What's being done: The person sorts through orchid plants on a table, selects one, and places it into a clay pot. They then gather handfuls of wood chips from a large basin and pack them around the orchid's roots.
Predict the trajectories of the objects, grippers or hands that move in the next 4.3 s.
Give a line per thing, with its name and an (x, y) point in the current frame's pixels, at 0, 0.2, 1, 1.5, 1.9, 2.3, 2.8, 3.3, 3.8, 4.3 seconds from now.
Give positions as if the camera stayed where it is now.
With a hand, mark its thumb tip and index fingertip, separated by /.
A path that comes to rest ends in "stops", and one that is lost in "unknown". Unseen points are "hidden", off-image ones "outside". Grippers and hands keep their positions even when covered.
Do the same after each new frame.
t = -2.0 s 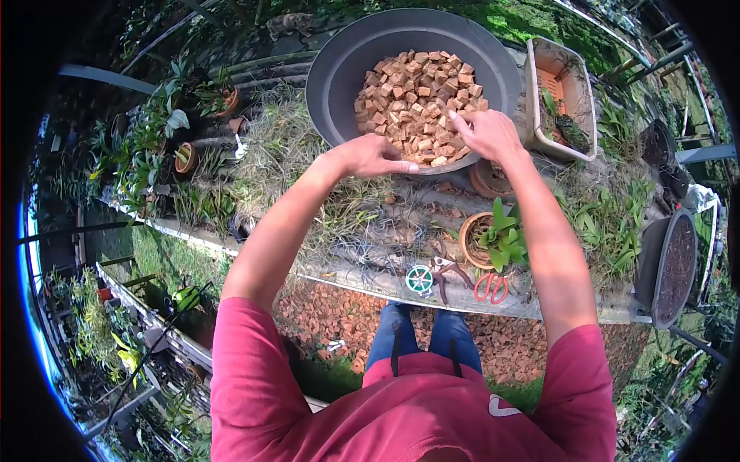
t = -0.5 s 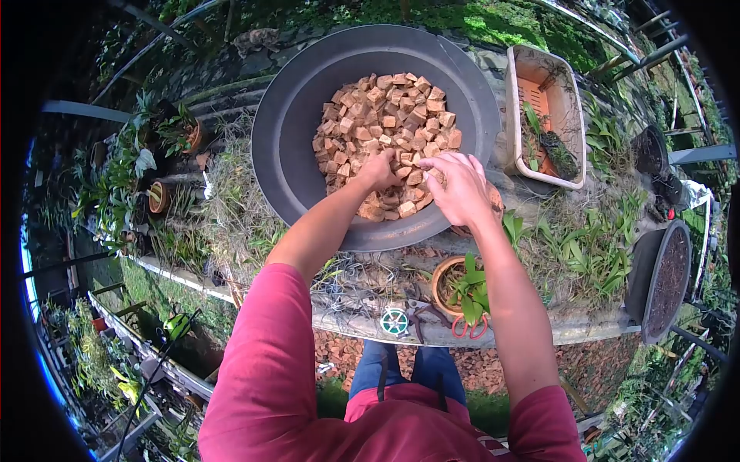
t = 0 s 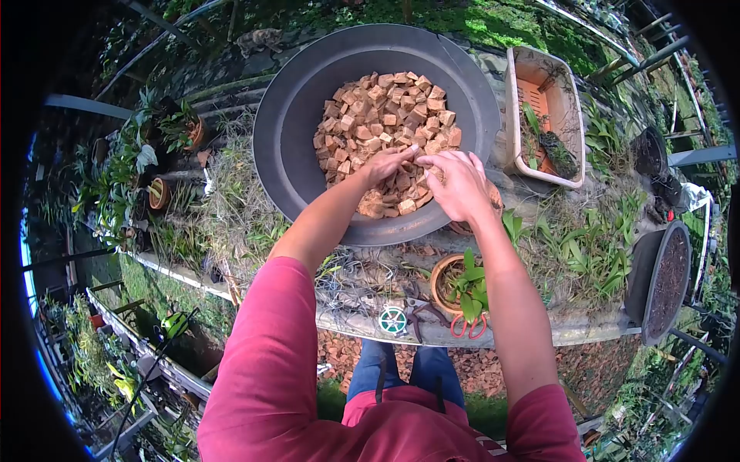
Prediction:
handful of wood chips: (394, 165) (395, 169) (365, 158) (386, 276) (415, 317) (441, 330) (453, 308) (439, 290) (448, 294) (437, 285)
left hand: (419, 156)/(407, 160) (419, 160)/(410, 162) (390, 151)/(389, 148) (409, 275)/(408, 257) (425, 328)/(426, 316) (444, 347)/(442, 321) (453, 324)/(456, 298) (447, 306)/(443, 278) (460, 313)/(453, 281) (438, 294)/(437, 275)
right hand: (430, 175)/(424, 161) (429, 174)/(424, 160) (429, 170)/(425, 156) (549, 291)/(551, 275) (515, 359)/(513, 350) (454, 345)/(459, 325) (461, 315)/(467, 310) (453, 321)/(461, 307) (465, 313)/(466, 307) (462, 316)/(468, 305)

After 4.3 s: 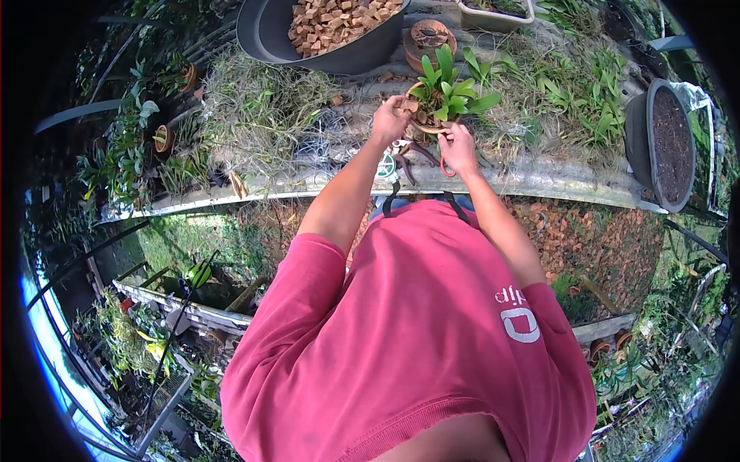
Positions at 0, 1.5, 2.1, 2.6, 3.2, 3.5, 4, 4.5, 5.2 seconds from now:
handful of wood chips: (408, 107) (409, 121) (396, 108) (420, 126) (410, 107) (404, 98) (396, 83) stops
wood chip: hidden (445, 130) (459, 133) (455, 126) (482, 127) (476, 118) (464, 102) (451, 84) (457, 91)
left hand: (411, 114)/(406, 100) (413, 125)/(409, 112) (406, 111)/(401, 98) (430, 135)/(428, 125) (401, 99)/(403, 100) (403, 86)/(398, 77) (404, 83)/(397, 76) (411, 86)/(406, 77) (420, 98)/(420, 89)
right hand: (441, 135)/(444, 125) (441, 133)/(439, 127) (454, 137)/(460, 130) (458, 133)/(460, 122) (479, 128)/(482, 120) (483, 85)/(478, 82) (440, 66)/(429, 61) (447, 90)/(425, 87) (455, 101)/(431, 94)

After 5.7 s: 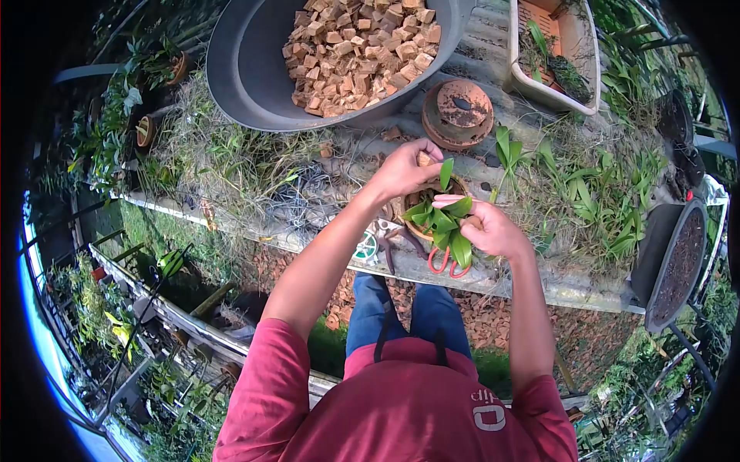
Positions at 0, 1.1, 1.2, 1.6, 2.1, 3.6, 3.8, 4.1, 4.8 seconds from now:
handful of wood chips: (424, 158) (381, 208) (382, 220) (385, 249) hidden hidden hidden hidden hidden
left hand: (446, 168)/(436, 160) (380, 187)/(389, 188) (382, 204)/(393, 201) (401, 257)/(401, 240) (531, 227)/(534, 206) (450, 194)/(459, 189) (451, 196)/(461, 188) (448, 199)/(458, 193) (452, 191)/(446, 187)
right hand: (464, 226)/(438, 201) (520, 207)/(517, 198) (515, 225)/(515, 214) (498, 263)/(503, 250) (539, 223)/(537, 205) (471, 213)/(469, 212) (469, 206)/(468, 203) (488, 213)/(488, 209) (474, 217)/(471, 207)

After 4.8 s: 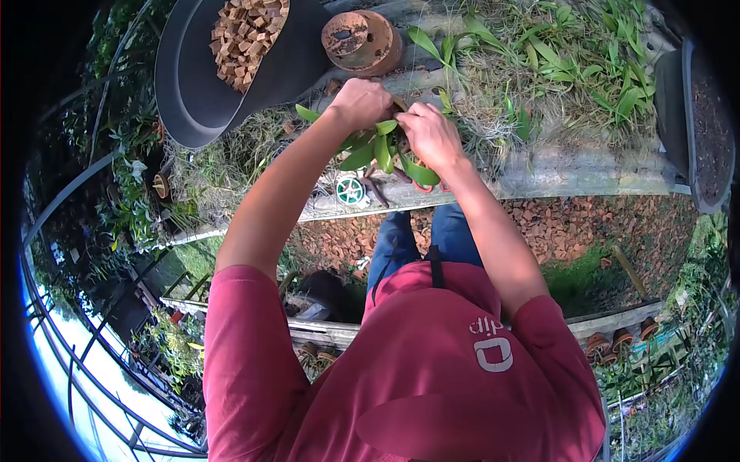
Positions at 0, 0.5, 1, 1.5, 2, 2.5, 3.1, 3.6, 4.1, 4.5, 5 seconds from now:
left hand: (384, 109)/(378, 109) (369, 72)/(369, 58) (292, 181)/(310, 160) (303, 245)/(316, 236) (343, 251)/(353, 254) (413, 214)/(417, 215) (407, 171)/(403, 166) (400, 156)/(398, 150) (388, 149)/(386, 135) stops
right hand: (407, 123)/(402, 115) (409, 124)/(406, 115) (321, 176)/(311, 147) (309, 266)/(296, 243) (343, 273)/(342, 254) (420, 227)/(410, 207) (416, 143)/(415, 124) (395, 140)/(401, 125) (407, 138)/(406, 129) (401, 131)/(400, 123) (404, 134)/(402, 123)

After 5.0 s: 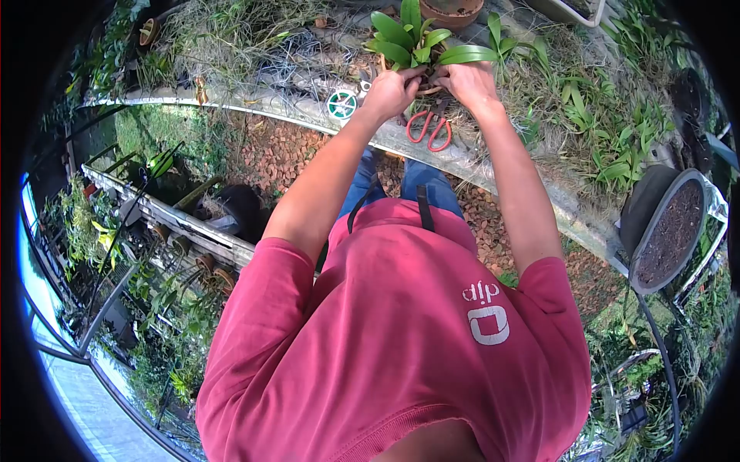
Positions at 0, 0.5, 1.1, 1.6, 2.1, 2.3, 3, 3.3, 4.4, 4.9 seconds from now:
left hand: (418, 81)/(423, 70) (417, 82)/(423, 72) (417, 83)/(421, 73) (417, 82)/(421, 73) (418, 82)/(423, 71) (418, 83)/(423, 74) (416, 81)/(420, 68) (417, 83)/(422, 70) (412, 85)/(402, 75) (426, 81)/(414, 77)
right hand: (441, 80)/(445, 71) (444, 79)/(442, 64) (447, 81)/(445, 65) (439, 83)/(438, 62) (439, 76)/(434, 55) (440, 74)/(437, 53) (436, 64)/(433, 56) (434, 58)/(431, 53) (441, 77)/(446, 61) (445, 99)/(446, 92)

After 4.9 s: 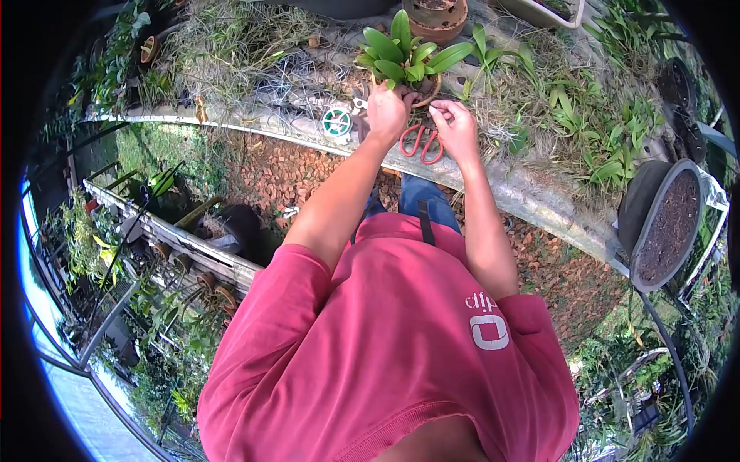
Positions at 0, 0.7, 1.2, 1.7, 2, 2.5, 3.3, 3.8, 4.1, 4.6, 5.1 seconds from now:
left hand: (415, 95)/(404, 92) (396, 108)/(399, 99) (306, 113)/(314, 104) outside outside outside outside outside outside outside outside
right hand: (433, 111)/(434, 104) (413, 113)/(417, 101) (401, 112)/(407, 112) outside outside outside outside outside outside outside outside

